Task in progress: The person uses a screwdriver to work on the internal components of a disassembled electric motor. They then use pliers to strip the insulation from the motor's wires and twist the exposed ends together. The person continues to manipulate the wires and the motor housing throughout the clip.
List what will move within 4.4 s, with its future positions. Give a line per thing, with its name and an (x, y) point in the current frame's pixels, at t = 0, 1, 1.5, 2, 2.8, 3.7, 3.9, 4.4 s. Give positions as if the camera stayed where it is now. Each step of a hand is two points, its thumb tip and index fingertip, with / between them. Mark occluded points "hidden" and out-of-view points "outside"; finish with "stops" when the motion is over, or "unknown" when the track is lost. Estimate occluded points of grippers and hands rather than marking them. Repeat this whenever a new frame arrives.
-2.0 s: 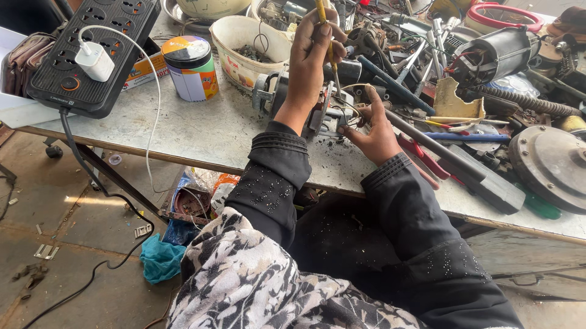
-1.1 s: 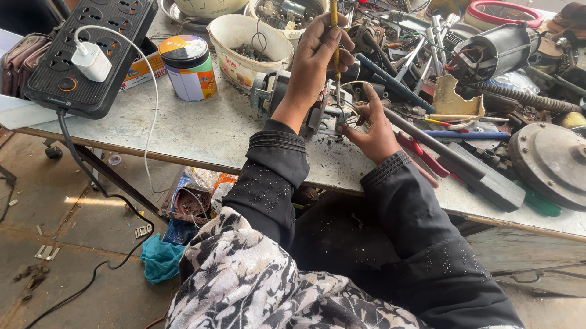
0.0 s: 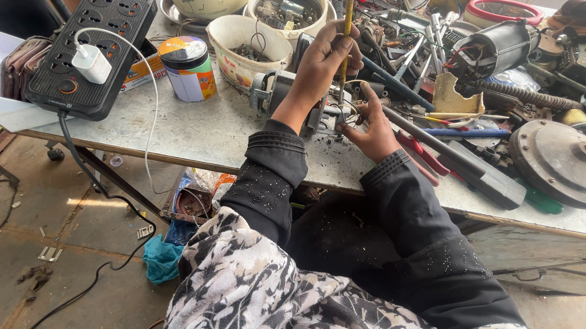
long screwdriver with green handle and yellow-sleeved shaft: (349, 16) (311, 7) (333, 70) (426, 98) stops
gray electric motor with wire leads: (303, 101) (302, 102) (302, 102) (302, 102) (299, 109) (282, 117) (281, 118) (307, 135)
left hand: (347, 38)/(356, 33) (324, 30)/(330, 16) (396, 102)/(401, 89) (336, 135)/(332, 87) (321, 145)/(317, 139) (295, 166)/(287, 147) (302, 167)/(292, 152) (341, 188)/(344, 152)
right hand: (337, 130)/(366, 83) (338, 126)/(358, 89) (391, 140)/(412, 113) (468, 147)/(465, 130) (390, 159)/(390, 146) (335, 148)/(334, 131) (339, 160)/(333, 145) (352, 173)/(360, 128)

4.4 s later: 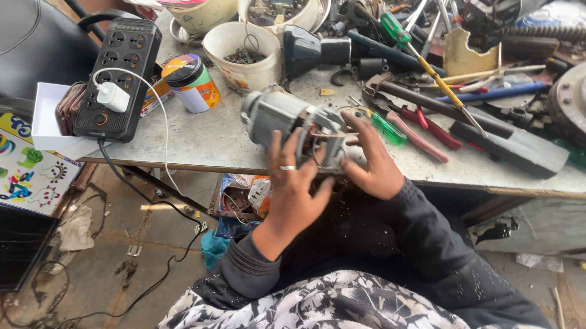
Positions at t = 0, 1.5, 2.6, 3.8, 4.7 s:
gray electric motor with wire leads: (295, 128) (320, 127) (319, 129) (312, 127) (300, 125)
left hand: (332, 180)/(326, 143) (280, 153)/(255, 113) (282, 154)/(262, 112) (277, 142)/(272, 118) (273, 123)/(271, 117)
right hand: (343, 162)/(345, 113) (387, 116)/(381, 104) (360, 135)/(368, 106) (368, 131)/(375, 104) (352, 145)/(362, 114)

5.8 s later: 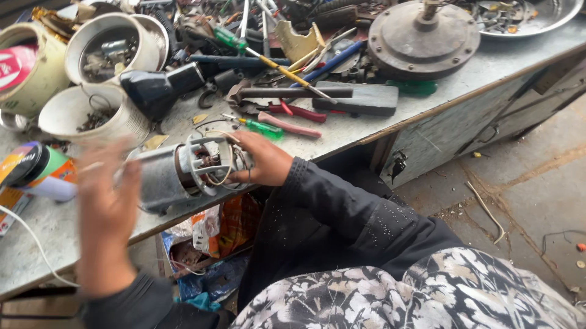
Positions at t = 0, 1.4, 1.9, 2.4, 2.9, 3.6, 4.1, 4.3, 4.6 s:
gray electric motor with wire leads: (183, 172) (178, 180) (169, 183) (159, 182) (174, 175) (170, 183) (168, 179) (169, 177) (174, 178)
left hand: (140, 161)/(134, 140) (152, 132)/(155, 144) (146, 134)/(144, 148) (130, 134)/(131, 155) (147, 130)/(139, 146) (145, 125)/(139, 147) (142, 124)/(149, 146) (140, 125)/(147, 144) (147, 124)/(144, 141)
right hand: (229, 181)/(222, 134) (212, 217)/(218, 173) (229, 187)/(226, 174) (240, 177)/(231, 162) (232, 186)/(219, 152) (231, 223)/(194, 208) (229, 205)/(207, 195) (228, 198)/(208, 187) (241, 194)/(221, 178)

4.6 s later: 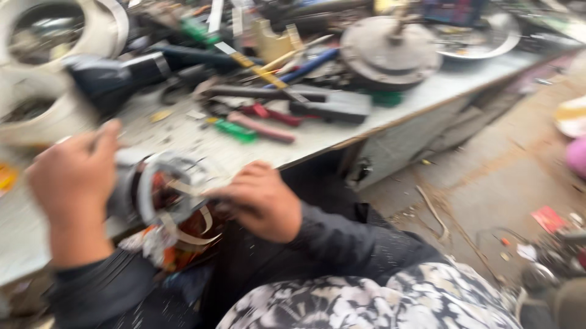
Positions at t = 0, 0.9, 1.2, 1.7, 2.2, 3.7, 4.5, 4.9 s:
gray electric motor with wire leads: (142, 187) (136, 186) (130, 185) (127, 190) (128, 187) (109, 187) (98, 197) (127, 191)
left hand: (114, 125)/(107, 144) (115, 120)/(104, 139) (102, 125)/(102, 144) (99, 127)/(105, 148) (102, 124)/(106, 144) (195, 190)/(194, 162) (186, 206)/(168, 193) (114, 208)/(155, 195)
right hand: (228, 210)/(208, 192) (243, 212)/(247, 192) (253, 220)/(257, 209) (291, 211)/(285, 207) (246, 205)/(224, 182) (283, 238)/(292, 229) (229, 263)/(212, 212) (254, 227)/(247, 218)

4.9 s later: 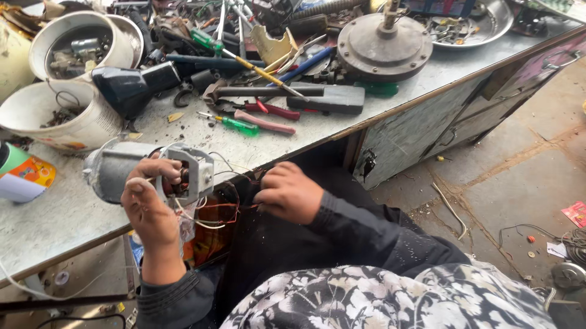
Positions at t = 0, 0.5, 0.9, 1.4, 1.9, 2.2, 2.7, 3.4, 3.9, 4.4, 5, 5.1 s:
gray electric motor with wire leads: (148, 174) (132, 181) (131, 185) (129, 187) (134, 183) (139, 182) (138, 182) (148, 173) stops
left hand: (138, 186)/(172, 179) (163, 185)/(189, 175) (161, 184)/(193, 174) (175, 196)/(196, 174) (220, 183)/(212, 173) (132, 174)/(165, 176) (115, 176)/(152, 185) (68, 208)/(123, 211) (59, 199)/(115, 211) (87, 194)/(130, 200) (60, 204)/(121, 216) (60, 203)/(121, 215)
right hand: (263, 210)/(255, 202) (238, 233)/(222, 201) (229, 257)/(200, 216) (260, 218)/(252, 211) (245, 186)/(235, 188) (231, 228)/(210, 202) (236, 226)/(214, 202) (227, 242)/(223, 227) (259, 220)/(257, 216) (251, 240)/(249, 235) (272, 203)/(274, 200) (271, 193)/(271, 187)

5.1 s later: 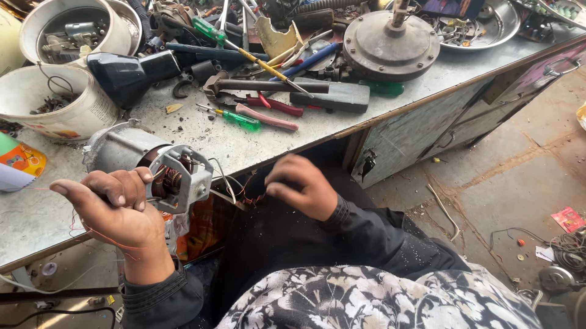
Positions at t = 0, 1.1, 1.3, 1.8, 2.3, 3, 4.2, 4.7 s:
gray electric motor with wire leads: (148, 165) (148, 180) (152, 178) (143, 178) (163, 176) (170, 168) (139, 179) (128, 158)
left hand: (54, 193)/(117, 207) (65, 176)/(119, 206) (71, 171)/(126, 203) (59, 182)/(118, 205) (70, 181)/(126, 214) (86, 173)/(137, 205) (173, 160)/(152, 138) (183, 160)/(141, 128)
right hand: (271, 191)/(272, 184) (220, 225)/(202, 202) (208, 229)/(186, 217) (217, 209)/(214, 205) (234, 217)/(229, 225) (295, 185)/(288, 196) (189, 211)/(148, 144) (156, 222)/(109, 190)

